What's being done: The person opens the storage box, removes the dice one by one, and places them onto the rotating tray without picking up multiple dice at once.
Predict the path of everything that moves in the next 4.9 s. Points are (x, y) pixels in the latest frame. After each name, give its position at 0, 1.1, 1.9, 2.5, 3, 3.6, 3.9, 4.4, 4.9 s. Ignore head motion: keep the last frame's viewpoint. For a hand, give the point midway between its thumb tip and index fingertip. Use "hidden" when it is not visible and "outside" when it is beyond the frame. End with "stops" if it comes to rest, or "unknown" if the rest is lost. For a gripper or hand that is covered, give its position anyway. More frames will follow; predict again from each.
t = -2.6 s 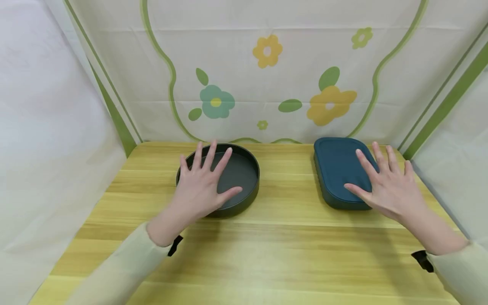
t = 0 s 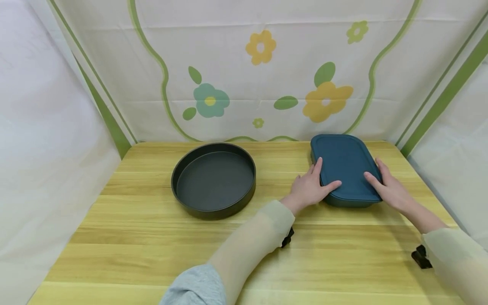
dark blue storage box: (348, 202) (331, 203) (309, 208) (303, 211) (302, 212) (302, 211) stops
dark blue box lid: (345, 167) (329, 169) (308, 173) (302, 175) stops
left hand: (333, 169) (311, 169) unknown
right hand: (375, 165) (357, 169) (336, 174) (329, 178) (327, 178) (326, 176) (314, 184) (298, 205) (302, 211)

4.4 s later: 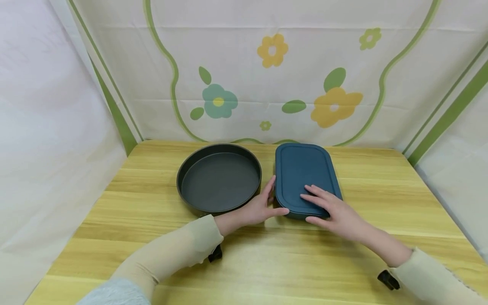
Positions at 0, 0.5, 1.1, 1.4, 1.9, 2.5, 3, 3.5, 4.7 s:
dark blue box lid: (307, 179) (307, 179) (308, 179) (308, 178) (309, 178) (310, 179) (310, 178) (310, 178) (313, 170)
right hand: (305, 210) (308, 216) (309, 215) (310, 215) (311, 214) (309, 214) (311, 212) (311, 211) (325, 198)

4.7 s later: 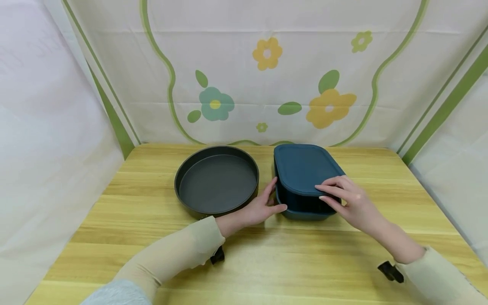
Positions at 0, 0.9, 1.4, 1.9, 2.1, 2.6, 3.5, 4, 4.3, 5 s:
dark blue box lid: (309, 169) (329, 159) (356, 160) (371, 169) (373, 170) (372, 175) (364, 185) stops
right hand: (321, 196) (340, 177) (377, 166) (401, 178) (401, 185) (404, 196) (400, 208) (377, 189) (352, 176) (322, 159)

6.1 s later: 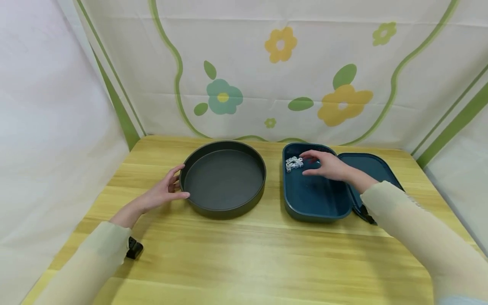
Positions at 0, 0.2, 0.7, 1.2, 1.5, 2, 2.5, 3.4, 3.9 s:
small white die: hidden hidden hidden (300, 168) (301, 172) (299, 177) (280, 166) (221, 180) (227, 184)
right hand: (302, 165) (303, 167) (302, 167) (301, 171) (302, 173) (300, 179) (280, 169) (221, 183) (222, 179)

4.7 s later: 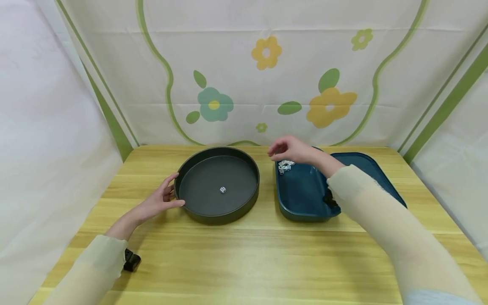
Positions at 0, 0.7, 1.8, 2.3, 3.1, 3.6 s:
small white die: hidden hidden (287, 188) (287, 186) (248, 174) (232, 180)
right hand: (270, 157) (283, 173) (287, 191) (287, 188) (247, 175) (231, 180)

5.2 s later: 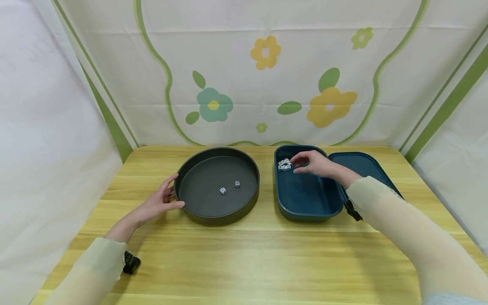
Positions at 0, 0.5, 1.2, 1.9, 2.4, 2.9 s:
small white die: hidden hidden (291, 178) (279, 176) (243, 186) (213, 181)
right hand: (294, 168) (290, 170) (292, 180) (279, 177) (242, 187) (210, 184)

